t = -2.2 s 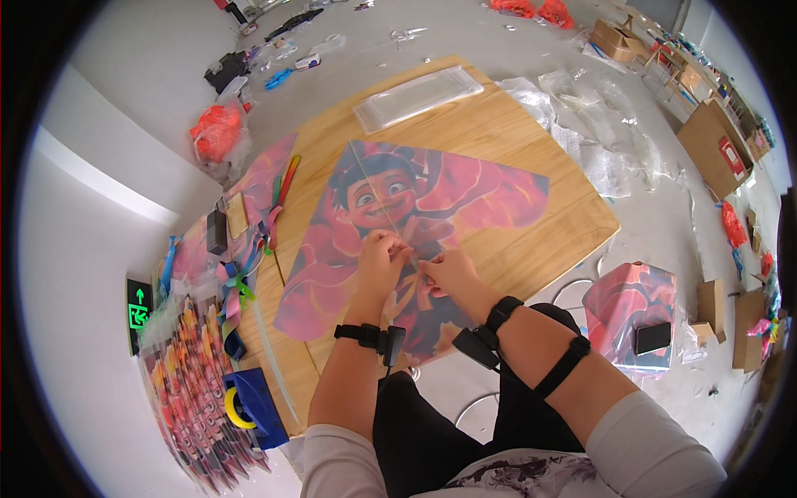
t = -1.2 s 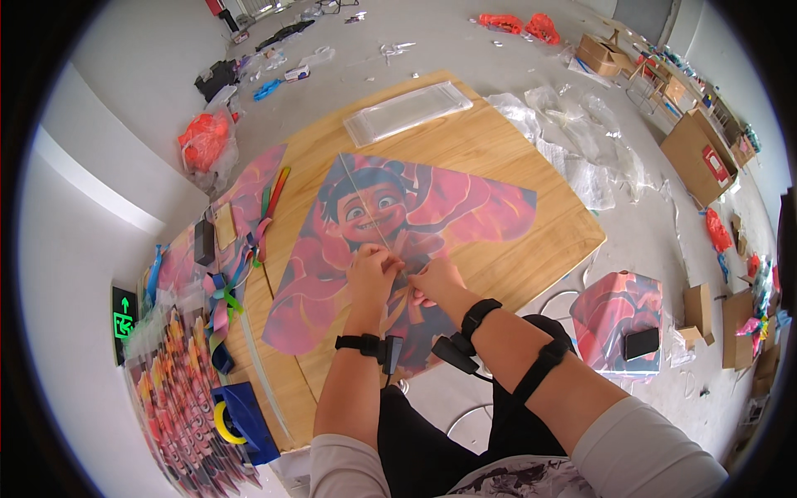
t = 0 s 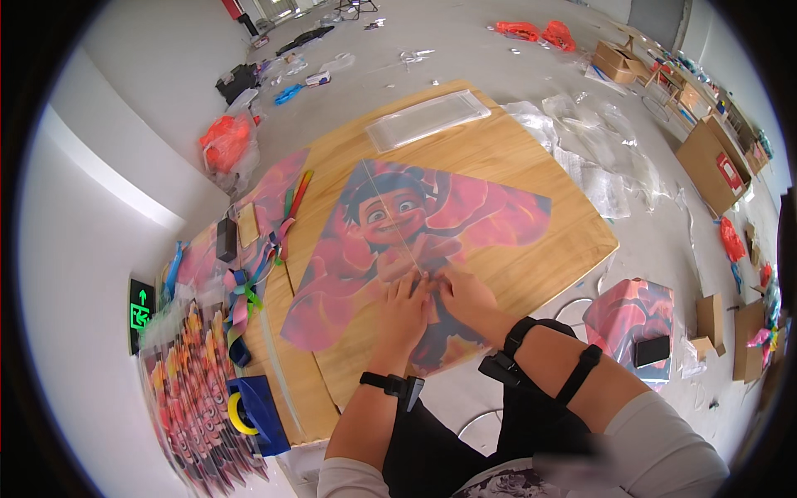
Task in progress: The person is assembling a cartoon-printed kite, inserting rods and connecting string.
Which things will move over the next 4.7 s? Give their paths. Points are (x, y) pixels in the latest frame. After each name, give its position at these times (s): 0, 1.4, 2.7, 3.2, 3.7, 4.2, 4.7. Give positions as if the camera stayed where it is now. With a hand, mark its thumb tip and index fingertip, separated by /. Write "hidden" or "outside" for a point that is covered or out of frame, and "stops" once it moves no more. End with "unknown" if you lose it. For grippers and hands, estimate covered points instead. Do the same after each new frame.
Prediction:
left hand: (424, 296)/(427, 276) (417, 301)/(409, 277) (429, 303)/(428, 286) (433, 305)/(430, 283) (431, 305)/(429, 283) (404, 289)/(410, 289) (387, 320)/(393, 317)
right hand: (444, 287)/(441, 283) (443, 297)/(424, 276) (416, 254)/(404, 232) (397, 213)/(388, 198) (408, 238)/(396, 219) (435, 278)/(417, 260) (461, 344)/(444, 326)

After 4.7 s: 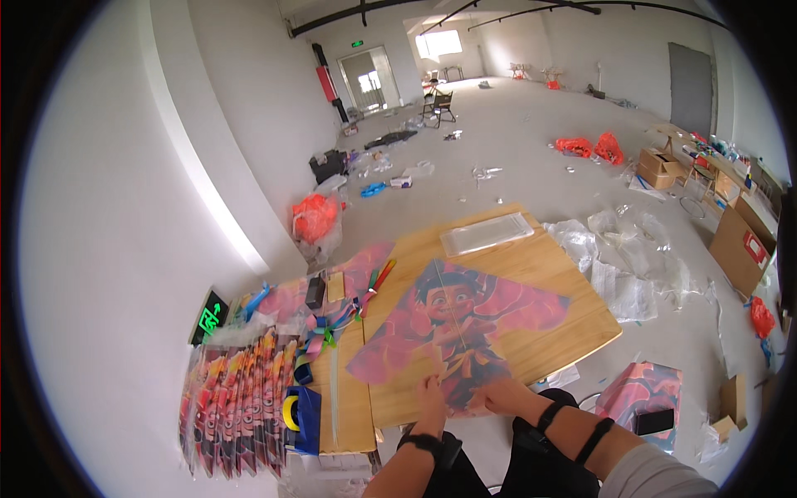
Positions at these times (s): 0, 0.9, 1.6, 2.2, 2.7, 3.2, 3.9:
cartoon-printed kite: (457, 324) (460, 325) (458, 301) (441, 277) (522, 385) (534, 381) (501, 394)
left hand: (433, 376)/(438, 376) (457, 403)/(459, 407) (397, 290)/(410, 283) (373, 228)/(396, 212) outside outside/(464, 493) (411, 455)/(417, 350)
right hand: (487, 401)/(476, 386) (548, 427)/(539, 425) (542, 428)/(534, 426) (540, 425)/(533, 423) (562, 407)/(536, 402) (567, 398)/(542, 394) (533, 405)/(509, 397)

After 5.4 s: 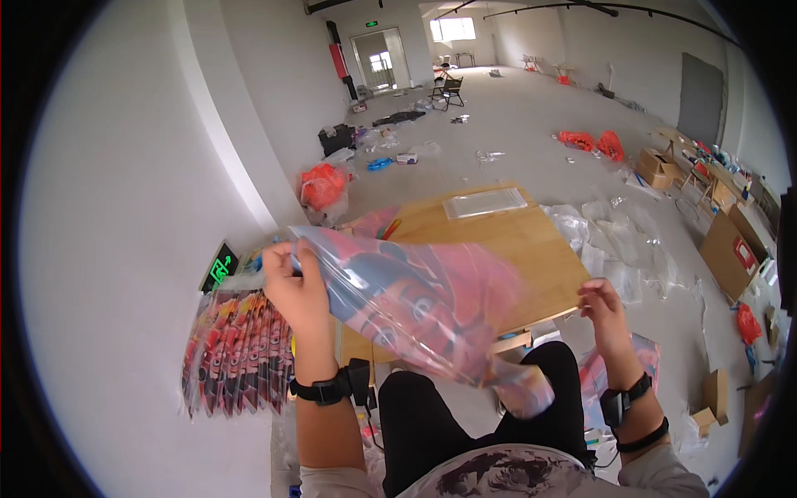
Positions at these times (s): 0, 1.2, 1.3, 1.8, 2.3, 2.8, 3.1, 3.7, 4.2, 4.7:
cartoon-printed kite: (430, 317) (482, 374) (482, 373) (479, 376) (479, 372) (479, 373) (479, 373) (484, 374) (484, 376) (500, 379)
left hand: (302, 245)/(297, 250) (482, 316)/(470, 304) (482, 320)/(471, 317) (489, 328)/(475, 313) (476, 303)/(474, 318) (477, 323)/(471, 327) (479, 319)/(470, 318) (477, 334)/(468, 327) (476, 318)/(474, 320) (499, 360)/(490, 344)
right hand: (593, 294)/(588, 283) (499, 324)/(489, 327) (498, 316)/(488, 315) (496, 324)/(493, 320) (491, 332)/(490, 328) (487, 331)/(488, 330) (489, 328)/(487, 328) (489, 330)/(488, 329) (491, 333)/(491, 333) (501, 320)/(502, 321)

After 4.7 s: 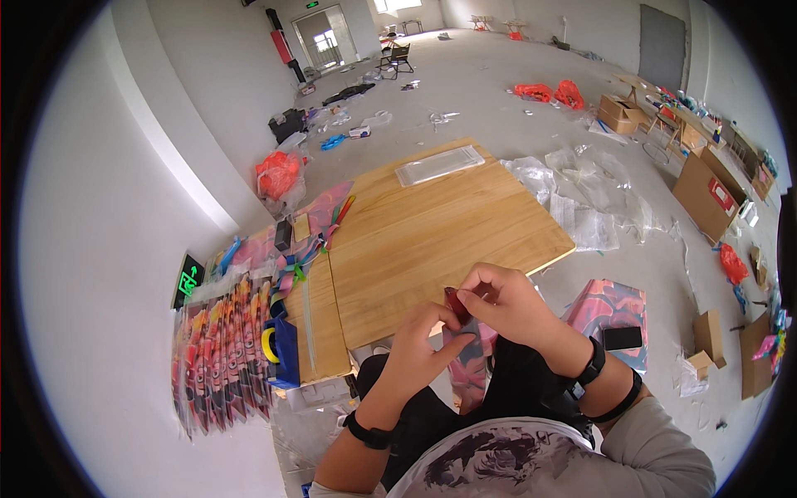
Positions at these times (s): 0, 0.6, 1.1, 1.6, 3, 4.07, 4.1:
cartoon-printed kite: (471, 361) (425, 346) (410, 330) (435, 299) (432, 279) (413, 286) (413, 287)
left hand: (467, 339)/(455, 324) (376, 343)/(368, 333) (338, 256)/(331, 262) (400, 254)/(392, 241) (385, 326)/(370, 305) (332, 326)/(322, 308) (331, 326)/(321, 308)
right hand: (462, 298)/(464, 298) (478, 313)/(482, 260) (500, 301)/(499, 298) (514, 276)/(514, 272) (505, 316)/(498, 312) (500, 319)/(494, 298) (500, 319)/(494, 299)

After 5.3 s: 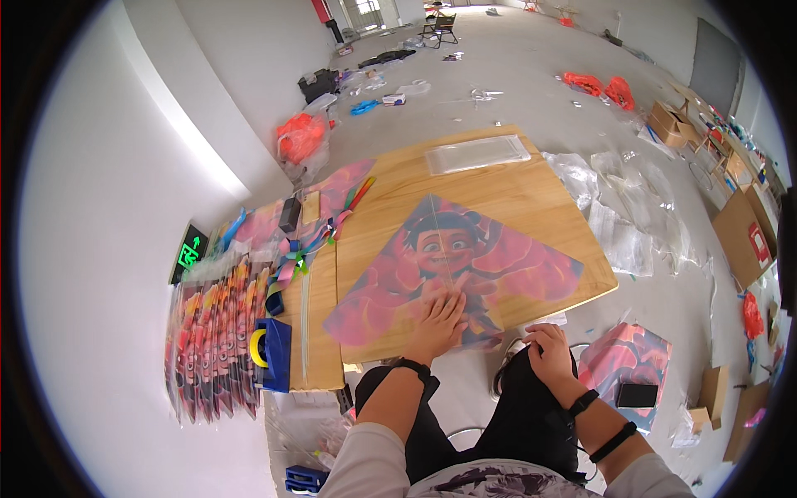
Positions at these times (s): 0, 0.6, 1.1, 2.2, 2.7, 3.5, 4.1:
thin white kite rod: hidden hidden hidden hidden (309, 319) (287, 321) (270, 356)
left hand: (463, 324)/(462, 297) (463, 311)/(450, 284) (470, 328)/(467, 307) (340, 324)/(332, 319) (313, 364)/(310, 368) (279, 378)/(278, 378) (252, 412)/(254, 414)
right hand: (534, 345)/(528, 342) (536, 339)/(530, 337) (543, 346)/(538, 342) (555, 334)/(549, 326) (548, 330)/(541, 324) (546, 335)/(541, 330) (545, 339)/(541, 337)

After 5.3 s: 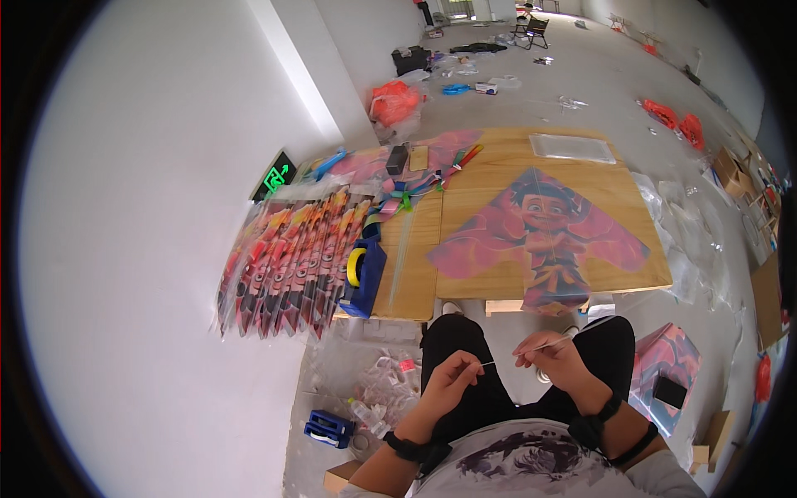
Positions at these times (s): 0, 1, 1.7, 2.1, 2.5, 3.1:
thin white kite rod: (548, 345) (612, 330) (620, 323) (617, 322) (613, 325) hidden
left hand: (474, 366)/(478, 369) (369, 338)/(373, 336) (374, 335)/(375, 334) (370, 338)/(369, 338) (376, 340)/(378, 337) (392, 349)/(387, 343)
right hand: (526, 356)/(524, 352) (593, 344)/(592, 345) stops

